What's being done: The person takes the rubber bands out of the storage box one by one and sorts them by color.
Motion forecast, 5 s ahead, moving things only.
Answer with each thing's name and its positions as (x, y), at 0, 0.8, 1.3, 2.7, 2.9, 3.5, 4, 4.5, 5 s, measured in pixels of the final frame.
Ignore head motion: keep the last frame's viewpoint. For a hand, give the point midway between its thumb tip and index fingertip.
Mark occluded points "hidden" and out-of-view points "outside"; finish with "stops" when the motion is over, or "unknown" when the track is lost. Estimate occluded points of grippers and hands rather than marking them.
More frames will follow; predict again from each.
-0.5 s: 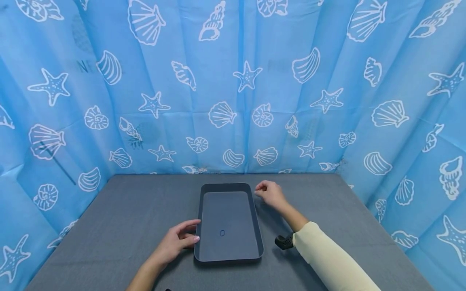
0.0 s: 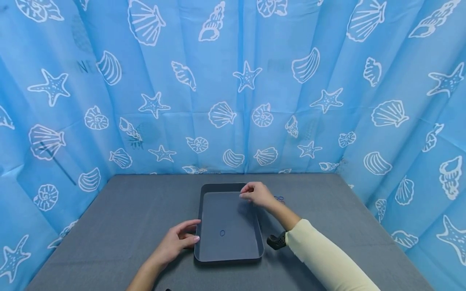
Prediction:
right hand: (245, 196) (225, 220) (225, 230) (231, 220) (234, 215) (249, 202) (264, 200) (275, 201) (284, 200)

